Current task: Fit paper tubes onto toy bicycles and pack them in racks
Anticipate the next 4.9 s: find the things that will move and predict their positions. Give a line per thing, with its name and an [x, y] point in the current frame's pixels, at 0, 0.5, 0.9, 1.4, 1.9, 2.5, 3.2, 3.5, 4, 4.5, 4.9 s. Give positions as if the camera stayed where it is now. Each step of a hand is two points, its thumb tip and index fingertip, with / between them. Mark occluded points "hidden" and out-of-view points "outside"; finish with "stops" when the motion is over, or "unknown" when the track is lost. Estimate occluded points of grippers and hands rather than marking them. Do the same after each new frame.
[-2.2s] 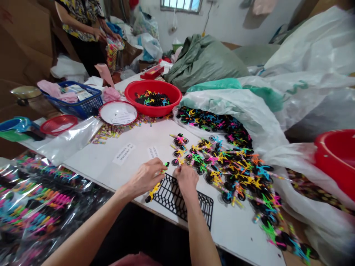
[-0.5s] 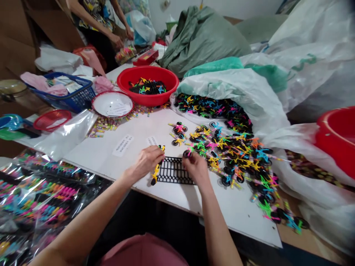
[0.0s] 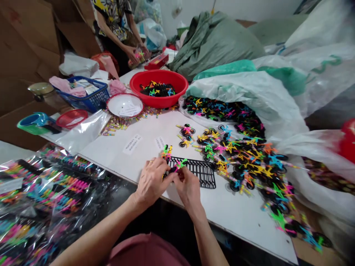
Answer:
black plastic rack: [190, 172] [191, 173] [191, 174] [186, 176] [186, 176] [188, 176] [187, 177] [187, 181] [187, 177] [183, 171] [181, 175]
green and pink toy bicycle: [180, 166] [173, 174] [169, 172] [165, 179] [164, 176] [164, 174] [163, 180] [160, 180] [160, 179] [160, 172] [160, 172]
yellow and blue toy bicycle: [185, 143] [185, 143] [185, 143] [186, 142] [184, 142] [179, 148] [173, 156] [173, 155] [171, 151] [170, 146] hidden
orange toy bicycle: hidden hidden hidden hidden hidden hidden hidden hidden [183, 128] [199, 135] [180, 148]
pink and green toy bicycle: hidden hidden hidden hidden hidden [184, 128] [184, 128] [184, 128] [182, 128] [179, 140] [179, 140]
left hand: [176, 174]/[171, 173] [163, 180]/[171, 174] [169, 185]/[172, 183] [169, 163]/[170, 157] [167, 162]/[172, 160] [171, 159]/[175, 158] [175, 162]/[173, 161] [173, 160]/[174, 159] [170, 162]/[170, 164] [171, 154]/[170, 156] [187, 155]/[184, 147]
right hand: [175, 175]/[175, 175] [169, 177]/[168, 177] [172, 184]/[166, 182] [190, 145]/[188, 143] [184, 151]/[181, 150] unknown

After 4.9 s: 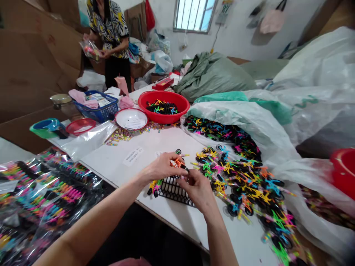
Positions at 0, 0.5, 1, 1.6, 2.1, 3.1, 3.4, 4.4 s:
orange toy bicycle: [179, 163] [173, 173] [166, 188] [165, 184] [164, 183] [160, 187] [161, 187] [156, 195]
pink and green toy bicycle: [178, 153] [178, 153] [178, 153] [178, 153] [178, 156] [182, 170] [178, 168] [172, 166]
left hand: [185, 171]/[182, 163] [183, 179]/[178, 173] [159, 195]/[166, 190] [163, 193]/[163, 194] [163, 192]/[166, 191] [180, 161]/[179, 156] [167, 170]/[173, 169] [172, 175]/[173, 176]
right hand: [179, 178]/[184, 181] [172, 188]/[176, 189] unknown

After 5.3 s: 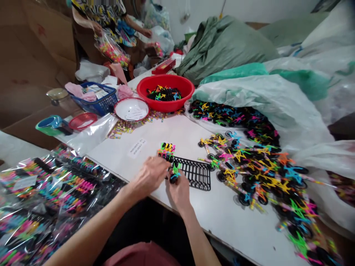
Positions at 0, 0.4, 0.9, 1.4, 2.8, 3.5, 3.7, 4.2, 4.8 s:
black plastic rack: [186, 172] [186, 172] [187, 174] [186, 173] [186, 169] [185, 173] [187, 184] [183, 193] [184, 175]
green and blue toy bicycle: [177, 161] [173, 168] [170, 171] [170, 172] [171, 170] [170, 176] [167, 183] [164, 188] [169, 174]
yellow toy bicycle: hidden hidden hidden hidden [184, 153] [176, 155] [179, 159] [177, 164] [178, 160]
green toy bicycle: [214, 161] [214, 161] [214, 161] [214, 161] [214, 161] [214, 161] [218, 158] [189, 151] [185, 171]
left hand: [171, 169]/[174, 165] [173, 177]/[175, 175] [150, 174]/[151, 175] unknown

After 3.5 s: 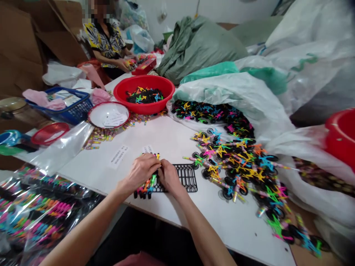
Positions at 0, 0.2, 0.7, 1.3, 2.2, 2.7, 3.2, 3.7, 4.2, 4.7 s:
black plastic rack: [168, 178] [170, 190] [166, 200] [166, 181] [167, 183] [168, 184] [166, 185] [166, 186] [166, 184] [168, 188]
green and blue toy bicycle: [151, 185] [148, 194] [144, 200] [150, 183] [152, 179] hidden hidden hidden hidden hidden
yellow toy bicycle: [158, 160] [160, 165] [158, 171] [158, 167] [159, 160] hidden hidden hidden hidden hidden
green toy bicycle: [198, 160] [200, 157] [173, 153] [170, 175] [156, 179] [153, 186] [152, 187] [153, 187] [153, 187] [152, 192]
yellow and blue toy bicycle: hidden hidden hidden hidden hidden [181, 152] [173, 165] [169, 163] [164, 165] [163, 163]
left hand: [161, 165]/[162, 166] [159, 176]/[162, 175] [157, 183]/[161, 183] [159, 162]/[161, 162] [153, 192]/[157, 189] [161, 166]/[162, 169] [158, 168]/[163, 167] [166, 169]/[161, 170] [159, 168]/[165, 165] [161, 169]/[165, 168]
right hand: [161, 170]/[157, 168] [182, 166]/[180, 163] [173, 159]/[171, 158] [163, 177]/[163, 176] [191, 167]/[188, 164] [183, 161]/[181, 161] [172, 168]/[170, 168] [166, 173]/[166, 174] [165, 170]/[161, 168] [176, 164]/[172, 162]

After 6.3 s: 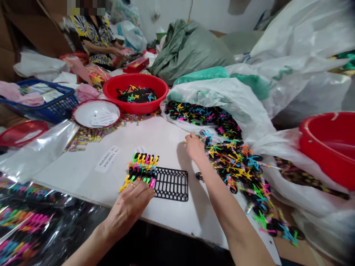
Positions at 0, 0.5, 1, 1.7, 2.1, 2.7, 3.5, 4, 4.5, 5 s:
black plastic rack: [160, 183] [162, 184] [162, 188] [161, 183] [161, 182] [161, 182] [156, 174] [158, 173] [158, 182] [160, 180]
pink toy bicycle: [153, 183] [151, 188] [151, 191] [149, 189] [149, 186] [150, 184] [146, 177] hidden hidden hidden
yellow and pink toy bicycle: [190, 141] [171, 149] [169, 167] [160, 163] [160, 159] [159, 156] [149, 157] [149, 157] [155, 158] hidden
blue toy bicycle: hidden [207, 134] [207, 134] [207, 134] [207, 134] [178, 134] [168, 177] [156, 175] [149, 182] [152, 183]
yellow and green toy bicycle: hidden [193, 138] [193, 138] [193, 138] [193, 138] [193, 138] [193, 138] [193, 138] [192, 140] [177, 152]
left hand: [151, 198]/[157, 195] [158, 166]/[159, 169] [158, 168]/[162, 167] [163, 173]/[163, 163] [161, 169]/[164, 169] [161, 169]/[162, 170] [152, 163]/[155, 159] [157, 187]/[160, 183] [152, 179]/[154, 171] [156, 163]/[157, 164]
right hand: [188, 147]/[183, 144] [179, 156]/[177, 155] [162, 169]/[164, 170] [163, 175]/[158, 173] [160, 171]/[158, 171] [181, 145]/[178, 145] [158, 178]/[158, 178] [159, 188]/[154, 185] [194, 138]/[195, 140] [172, 161]/[173, 161]

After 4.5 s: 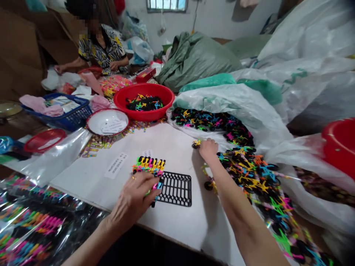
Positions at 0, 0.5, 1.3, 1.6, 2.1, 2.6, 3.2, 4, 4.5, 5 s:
black plastic rack: [164, 188] [166, 186] [162, 192] [163, 197] [161, 197] [164, 184] [161, 184] [162, 187] [165, 183] [162, 184]
blue toy bicycle: [156, 188] [159, 189] [155, 194] [156, 202] [152, 205] [155, 191] hidden hidden hidden hidden
yellow and green toy bicycle: [199, 145] [183, 158] [164, 169] [166, 172] [164, 172] [164, 168] [164, 163] [164, 164] hidden hidden
yellow and green toy bicycle: hidden hidden hidden [208, 165] [177, 162] [183, 157] [169, 190] [166, 185] [161, 189] [158, 190]
left hand: [158, 184]/[161, 177] [163, 168]/[163, 169] [166, 176]/[167, 176] [165, 183]/[167, 182] [166, 181]/[167, 182] [166, 167]/[167, 165] [165, 200]/[166, 190] [165, 194]/[166, 192] [163, 168]/[161, 167] [165, 171]/[167, 170]
right hand: [201, 143]/[202, 145] [178, 167]/[179, 167] [166, 178]/[163, 177] [207, 161]/[204, 162] [182, 166]/[184, 163] [180, 168]/[182, 168] [168, 198]/[164, 194] [167, 195]/[162, 193] [181, 186]/[175, 183] [209, 159]/[207, 158]

